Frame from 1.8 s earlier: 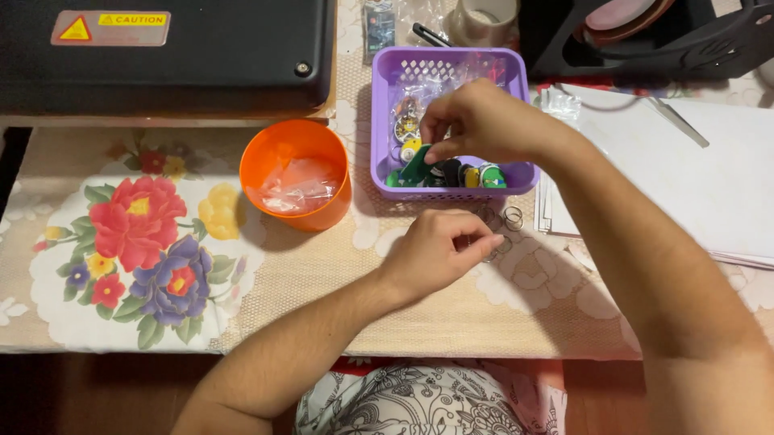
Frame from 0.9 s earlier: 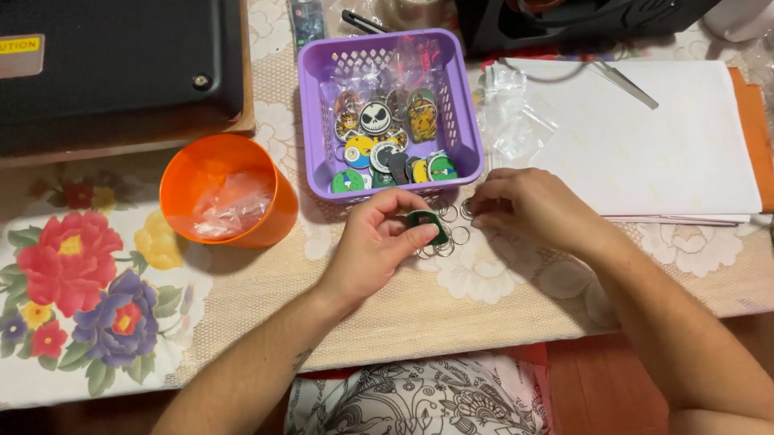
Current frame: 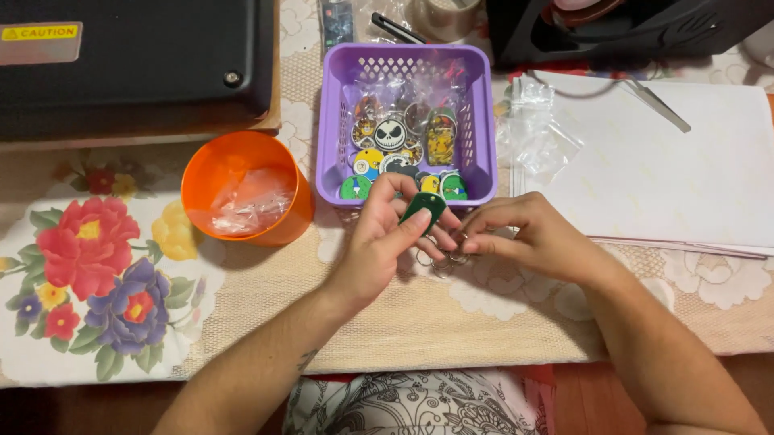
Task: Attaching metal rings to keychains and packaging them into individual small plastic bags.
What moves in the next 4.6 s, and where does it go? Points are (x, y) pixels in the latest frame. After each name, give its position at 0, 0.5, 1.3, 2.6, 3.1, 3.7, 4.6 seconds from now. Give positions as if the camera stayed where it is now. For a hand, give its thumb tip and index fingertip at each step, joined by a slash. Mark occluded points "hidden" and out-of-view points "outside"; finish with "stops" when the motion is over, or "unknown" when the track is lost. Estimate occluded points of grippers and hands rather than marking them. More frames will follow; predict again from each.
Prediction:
green keychain tag: (422, 213) (433, 240) (442, 234) (438, 258) (459, 252) (463, 242) (444, 239)
metal key ring: (463, 239) (467, 246) (465, 232) (451, 254) (458, 241) (467, 228) (467, 240)
left hand: (428, 210)/(421, 195) (468, 247)/(466, 231) (450, 236)/(469, 232) (446, 262)/(431, 272) (455, 255)/(449, 252) (464, 245)/(469, 243) (464, 246)/(461, 238)
right hand: (459, 248)/(463, 249) (470, 262)/(479, 235) (468, 218)/(460, 215) (457, 248)/(453, 250) (467, 232)/(456, 235) (466, 223)/(470, 257) (466, 235)/(467, 237)

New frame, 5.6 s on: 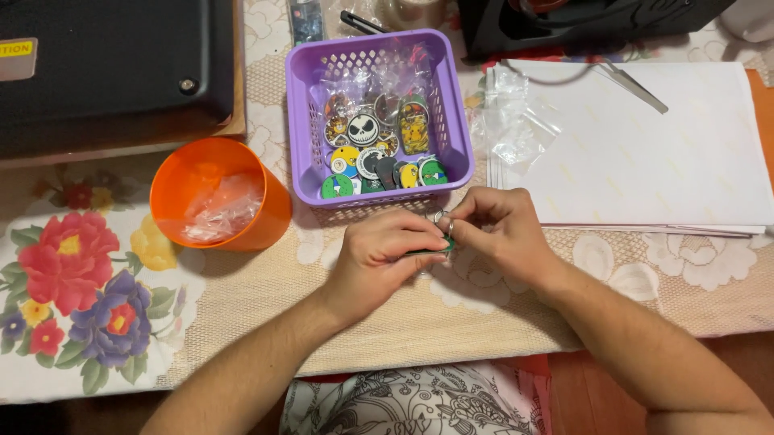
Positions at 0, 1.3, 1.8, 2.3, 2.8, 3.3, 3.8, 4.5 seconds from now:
green keychain tag: (433, 249) (611, 124) (494, 241) (489, 233) (499, 215) (521, 186) (499, 215) (468, 255)
metal key ring: (449, 230) hidden (481, 246) (477, 233) hidden hidden hidden hidden
small clear plastic bag: (532, 135) (553, 105) (440, 255) (428, 246) (423, 240) (420, 232) (429, 246) (430, 253)
left hand: (446, 253)/(449, 245) (443, 259)/(446, 236) (436, 248)/(424, 247) (422, 229)/(428, 218) (418, 224)/(418, 216) (413, 211)/(421, 208) (431, 233)/(437, 217) (434, 245)/(435, 195)
right hand: (444, 224)/(444, 225) (564, 104)/(583, 105) (441, 250)/(453, 221) (438, 230)/(443, 232) (476, 214)/(460, 204) (509, 178)/(496, 150) (422, 261)/(438, 221) (438, 250)/(435, 249)

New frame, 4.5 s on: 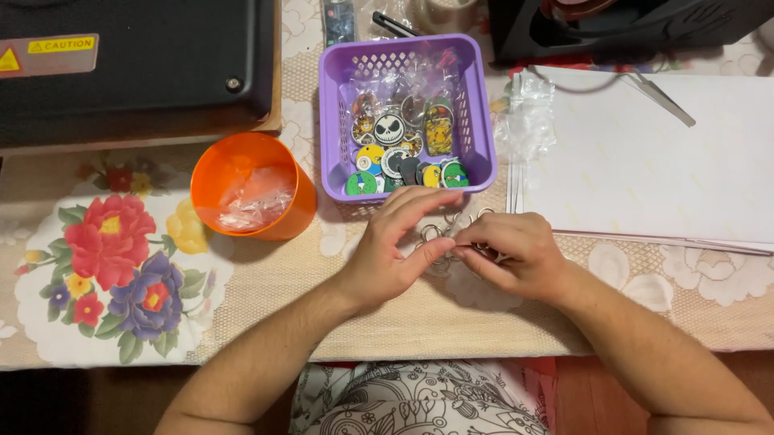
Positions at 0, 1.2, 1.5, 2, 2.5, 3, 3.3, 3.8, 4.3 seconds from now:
green keychain tag: (486, 251) (538, 196) (530, 185) (503, 231) (480, 244) (472, 246) (457, 250) (454, 243) (449, 255)
metal key ring: hidden (525, 201) hidden hidden hidden (484, 237) (468, 239) (473, 232) (466, 237)
small clear plastic bag: (450, 248) (450, 235) (450, 229) (451, 230) (455, 245) (468, 248) (454, 252) (450, 247) (449, 254)
left hand: (454, 239)/(459, 192) (446, 228)/(454, 215) (440, 223)/(446, 213) (445, 229)/(449, 223) (457, 249)/(458, 235) (459, 243)/(472, 239) (454, 237)/(464, 234) (448, 227)/(456, 217) (455, 236)/(463, 228)
right hand: (456, 245)/(454, 244) (523, 202)/(528, 165) (528, 186)/(529, 174) (509, 233)/(525, 236) (494, 256)/(506, 244) (464, 265)/(472, 254) (460, 261)/(463, 249) (469, 241)/(473, 236) (463, 250)/(470, 236)

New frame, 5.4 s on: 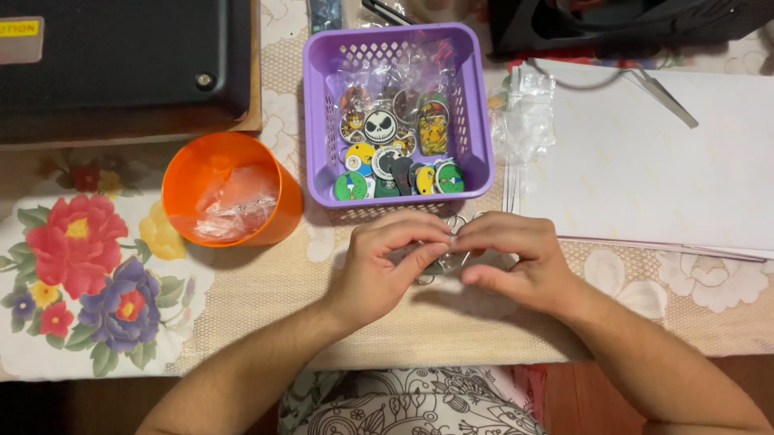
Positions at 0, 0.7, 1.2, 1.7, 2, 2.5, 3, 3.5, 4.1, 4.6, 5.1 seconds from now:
green keychain tag: (445, 257) (464, 221) (361, 109) (357, 117) stops
metal key ring: hidden (481, 202) (359, 86) (359, 93) stops
small clear plastic bag: (447, 256) (466, 215) (362, 104) stops
black keychain tag: (402, 175) (402, 175) (402, 175) (402, 175) (402, 175) (402, 175) (403, 172) (408, 172) (450, 247) (425, 227) (431, 249)
left hand: (446, 243)/(451, 241) (431, 229)/(427, 221) (446, 254)/(440, 258) (444, 253)/(441, 254) (441, 239)/(436, 241) (450, 267)/(444, 265) (446, 263)/(440, 263) (446, 265)/(450, 260) (442, 242)/(438, 238) (428, 226)/(428, 216) (445, 241)/(439, 228)
right hand: (454, 273)/(449, 249) (477, 204)/(488, 196) (360, 77)/(366, 80) (479, 75)/(479, 71) (606, 98)/(606, 96) (440, 143)/(446, 155) (410, 186)/(411, 164) (409, 187)/(404, 157) (451, 258)/(465, 244) (483, 215)/(488, 206) (487, 226)/(493, 215)

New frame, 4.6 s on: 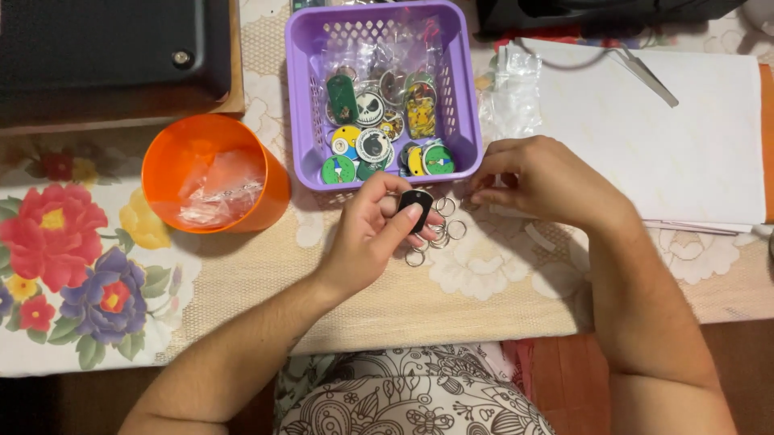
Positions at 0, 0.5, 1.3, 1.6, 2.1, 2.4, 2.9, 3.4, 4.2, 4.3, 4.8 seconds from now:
black keychain tag: (414, 210) (420, 233) (425, 232) (431, 234) (412, 238) (401, 238) (395, 225) (402, 226) (412, 221) stops
metal key ring: (470, 202) (477, 204) (464, 200) (464, 200) (465, 230) (439, 218) (433, 217) (439, 205) (443, 196) (442, 203) (441, 211)
left hand: (416, 209)/(416, 199) (433, 224)/(428, 212) (439, 230)/(444, 210) (442, 246)/(443, 225) (450, 252)/(446, 233) (444, 237)/(434, 231) (434, 229)/(429, 224) (444, 239)/(440, 215) (427, 218)/(436, 213) (426, 216)/(437, 211) (428, 225)/(428, 220)
right hand: (471, 198)/(475, 189) (475, 208)/(480, 198) (459, 206)/(460, 190) (463, 199)/(467, 196) (464, 236)/(457, 232) (436, 216)/(429, 208) (433, 224)/(430, 209) (441, 198)/(428, 193) (448, 194)/(435, 183) (446, 200)/(436, 191) (444, 204)/(440, 194)

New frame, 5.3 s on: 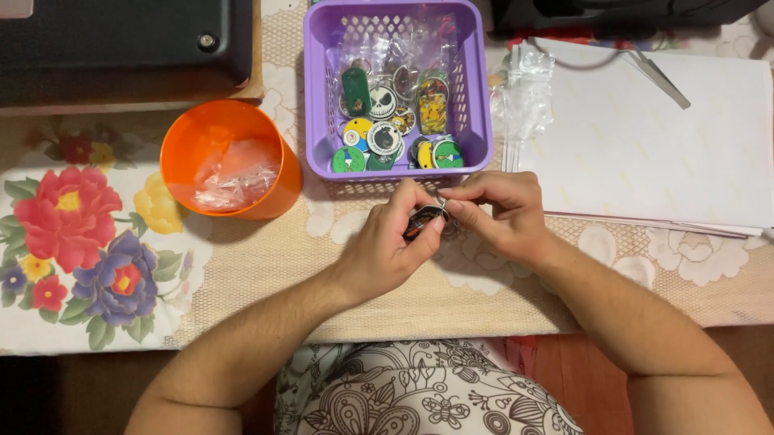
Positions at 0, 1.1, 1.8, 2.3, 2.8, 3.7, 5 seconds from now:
black keychain tag: (423, 220) (425, 204) (420, 205) (422, 207) (558, 149) (572, 114) (516, 205)
metal key ring: (443, 205) (445, 199) (448, 205) (449, 206) hidden hidden (510, 207)
small clear plastic bag: hidden hidden (530, 112) (530, 112) (530, 112) (524, 110) (448, 222)
left hand: (441, 222)/(435, 214) (440, 209)/(438, 200) (442, 212)/(438, 197) (445, 215)/(439, 200) (452, 226)/(452, 216) (448, 227)/(452, 225) (441, 224)/(444, 198)
right hand: (451, 201)/(445, 192) (444, 189)/(444, 177) (451, 195)/(451, 192) (447, 197)/(450, 195) (562, 101)/(556, 102) (532, 102)/(537, 101) (464, 205)/(462, 202)

